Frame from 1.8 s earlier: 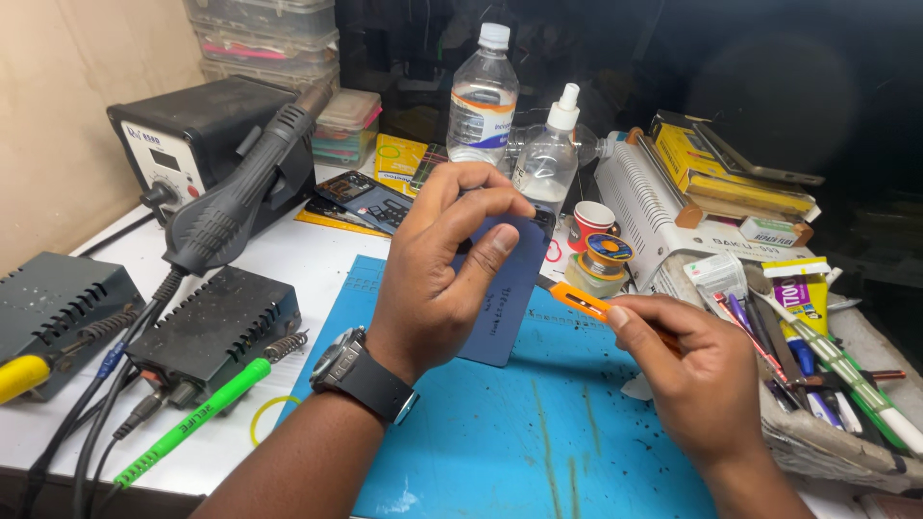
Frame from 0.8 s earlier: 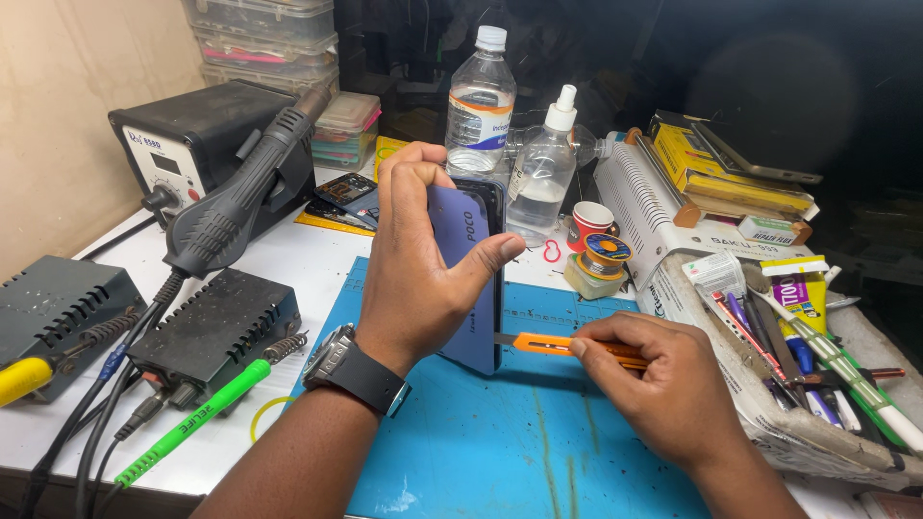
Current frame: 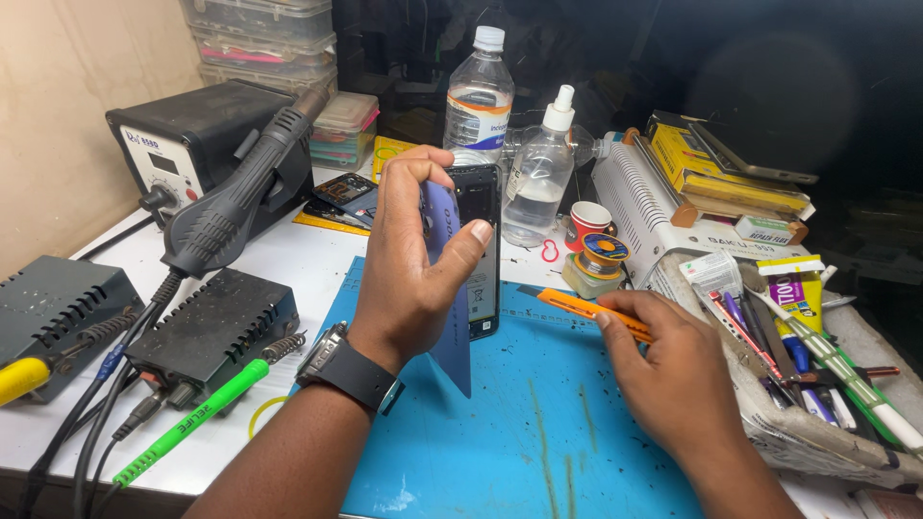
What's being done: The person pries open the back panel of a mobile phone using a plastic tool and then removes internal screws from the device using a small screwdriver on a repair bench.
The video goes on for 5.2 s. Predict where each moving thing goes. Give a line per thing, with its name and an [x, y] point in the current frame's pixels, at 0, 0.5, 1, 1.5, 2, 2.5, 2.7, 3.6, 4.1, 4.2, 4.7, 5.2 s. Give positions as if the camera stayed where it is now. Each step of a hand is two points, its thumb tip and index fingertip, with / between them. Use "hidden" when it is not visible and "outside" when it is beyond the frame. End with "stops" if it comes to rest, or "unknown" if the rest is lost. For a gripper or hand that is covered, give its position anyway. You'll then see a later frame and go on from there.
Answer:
blue-grey phone back panel: [448, 285] [449, 292] hidden [511, 276] [504, 258] [461, 265] [445, 281] [443, 310] stops
smartphone body: [480, 259] [485, 255] [515, 230] [562, 219] [609, 231] [634, 235] [620, 245] [495, 409] [485, 411] stops
orange utility knife: [591, 311] [578, 324] [594, 349] stops
left hand: [480, 234]/[447, 185] [480, 239]/[452, 184] [432, 214]/[436, 165] [462, 204]/[453, 175] [432, 188]/[425, 160] [397, 211]/[387, 189] [394, 227]/[383, 205] [412, 216]/[409, 221] [414, 216]/[412, 225] [415, 215]/[413, 224] [421, 221]/[422, 229] [430, 224]/[428, 233]
right hand: [605, 324]/[607, 303] [550, 317]/[557, 265] [545, 243]/[525, 228] [592, 247]/[572, 231] [636, 243]/[623, 223] [671, 228]/[647, 211] [653, 237]/[629, 220] [507, 361]/[488, 351] [509, 351]/[489, 347] [516, 345]/[496, 340] [691, 308]/[679, 291] [764, 322]/[748, 294]

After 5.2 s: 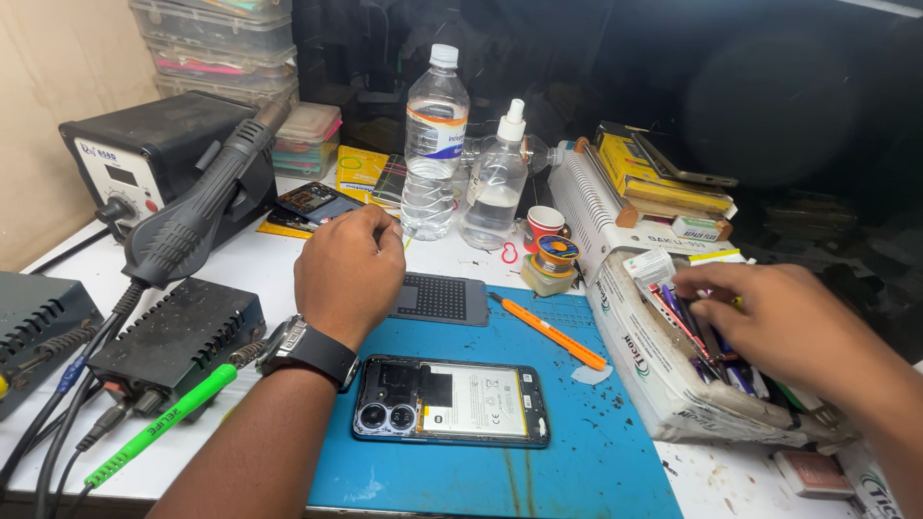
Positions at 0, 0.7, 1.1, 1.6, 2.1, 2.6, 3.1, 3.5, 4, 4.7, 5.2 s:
red precision screwdriver: [678, 320] [657, 305] [654, 286] [621, 285] [551, 345] [532, 325] [527, 328] [530, 329] [525, 347] [527, 337] [535, 337]
left hand: [391, 229]/[389, 237] [392, 231]/[391, 238] [394, 232]/[394, 241] [400, 230]/[399, 240] [410, 255]/[406, 254] [376, 439]/[347, 347] [378, 439]/[350, 347] [375, 441]/[349, 348] stops
right hand: [696, 311]/[683, 286] [642, 301]/[639, 270] [645, 284]/[645, 254] [664, 249]/[651, 217] [540, 344]/[552, 310] [519, 328]/[530, 304] [517, 332]/[529, 313] [519, 333]/[532, 320] [529, 342]/[537, 340] [514, 321]/[531, 320] [526, 341]/[546, 318]

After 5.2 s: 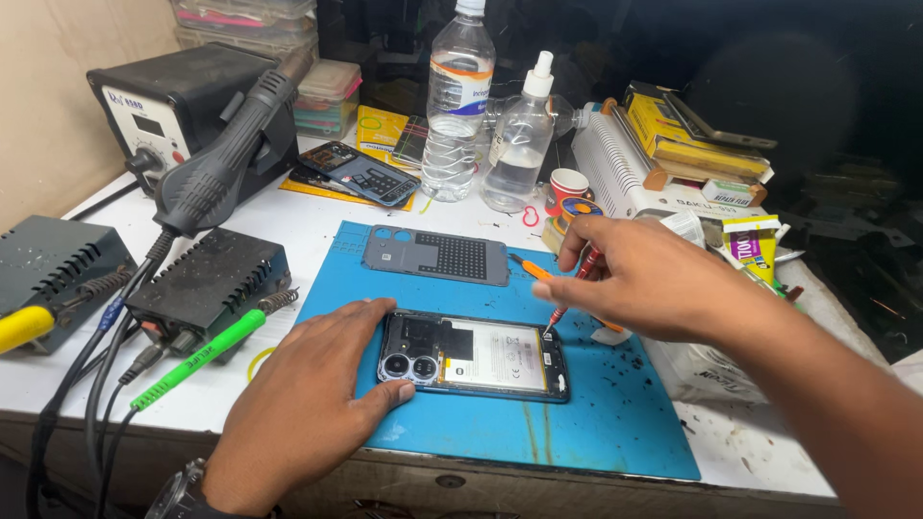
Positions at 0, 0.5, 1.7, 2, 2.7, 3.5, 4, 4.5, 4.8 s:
red precision screwdriver: [573, 285] [566, 284] [569, 288] [571, 284] [589, 285] [662, 335] [689, 336] stops
left hand: [401, 390]/[384, 298] [401, 391]/[382, 300] [401, 391]/[384, 300] [403, 388]/[382, 301] [401, 390]/[383, 297] [529, 339]/[537, 327] [536, 344]/[538, 333] [543, 345]/[536, 331] [545, 343]/[534, 331]
right hand: [556, 298]/[576, 277] [553, 306]/[557, 272] [559, 299]/[555, 278] [554, 297]/[571, 285] [578, 294]/[596, 288] [654, 332]/[678, 324] [681, 331]/[709, 326] [688, 333]/[717, 327] [687, 334]/[717, 326]

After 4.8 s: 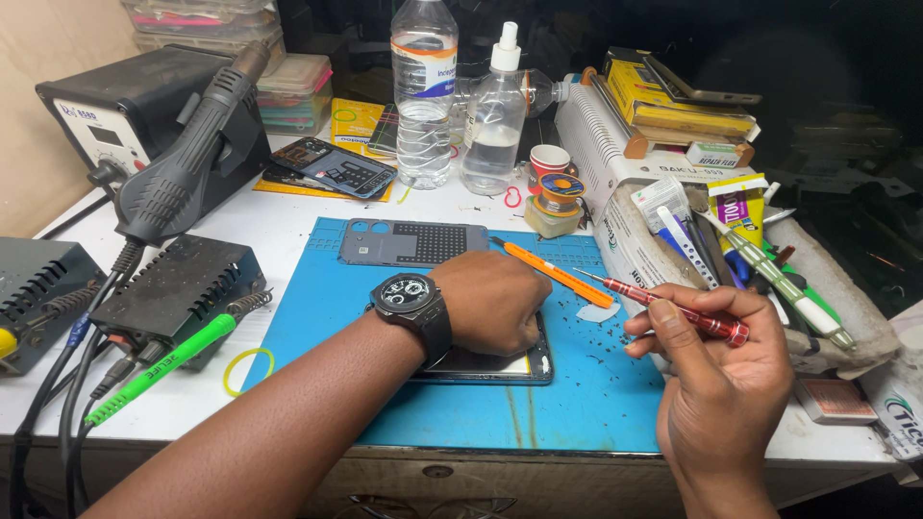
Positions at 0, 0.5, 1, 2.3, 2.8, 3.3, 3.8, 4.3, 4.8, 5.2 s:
red precision screwdriver: [669, 307] [667, 308] [669, 307] [664, 312] [658, 315] [595, 298] [550, 289] [541, 293] [543, 301] [541, 303]
left hand: [525, 327]/[514, 316] [520, 323]/[513, 316] [525, 324]/[516, 314] [459, 251]/[447, 247] [455, 233]/[448, 234] [501, 387]/[495, 310] stops
right hand: [665, 306]/[696, 296] [662, 309]/[693, 297] [662, 306]/[694, 296] [656, 311]/[684, 300] [651, 314]/[679, 303] [584, 305]/[599, 289] [536, 305]/[545, 282] [540, 314]/[538, 298] [576, 304]/[570, 309] [571, 303]/[565, 302]

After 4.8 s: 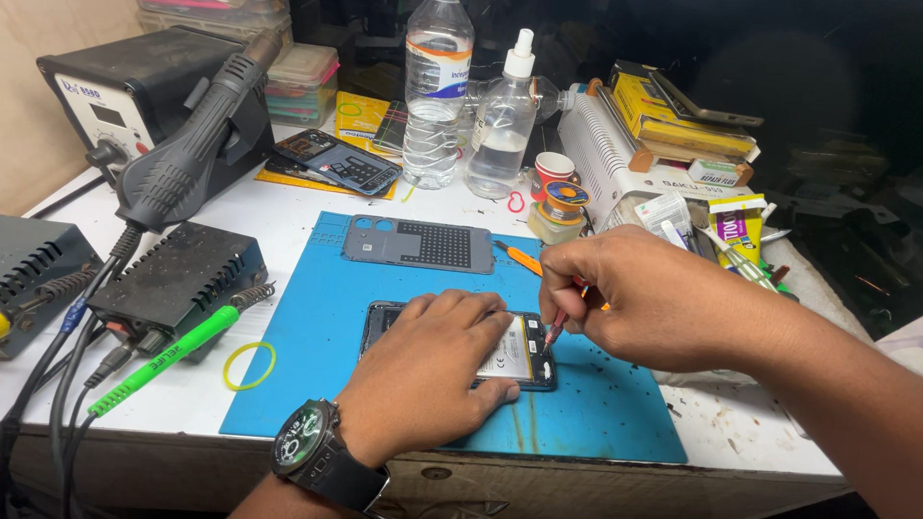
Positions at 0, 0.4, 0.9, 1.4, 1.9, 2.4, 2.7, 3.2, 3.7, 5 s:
red precision screwdriver: [564, 308] [563, 310] [563, 309] [564, 296] [564, 294] [572, 302] [574, 306] [577, 311] [574, 315] [701, 355]
left hand: [511, 391]/[507, 315] [510, 392]/[505, 317] [514, 391]/[506, 316] [511, 392]/[505, 316] [512, 390]/[505, 314] [512, 392]/[507, 319] [516, 392]/[518, 321] [538, 350]/[543, 346] [540, 350]/[545, 345] [536, 367]/[543, 349]
right hand: [596, 313]/[592, 317] [593, 312]/[588, 311] [596, 312]/[593, 307] [548, 327]/[560, 293] [535, 310]/[547, 292] [574, 315]/[553, 283] [545, 305]/[569, 292] [552, 300]/[577, 293] [551, 307]/[568, 291] [682, 361]/[705, 355]

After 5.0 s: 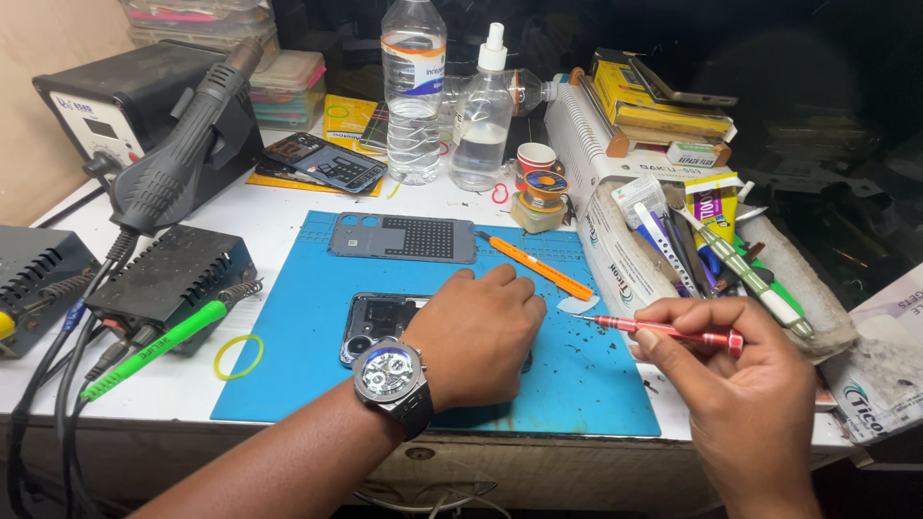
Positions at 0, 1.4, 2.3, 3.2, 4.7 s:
red precision screwdriver: [662, 330] [676, 347] stops
right hand: [644, 337]/[666, 329] [672, 351]/[701, 341] stops

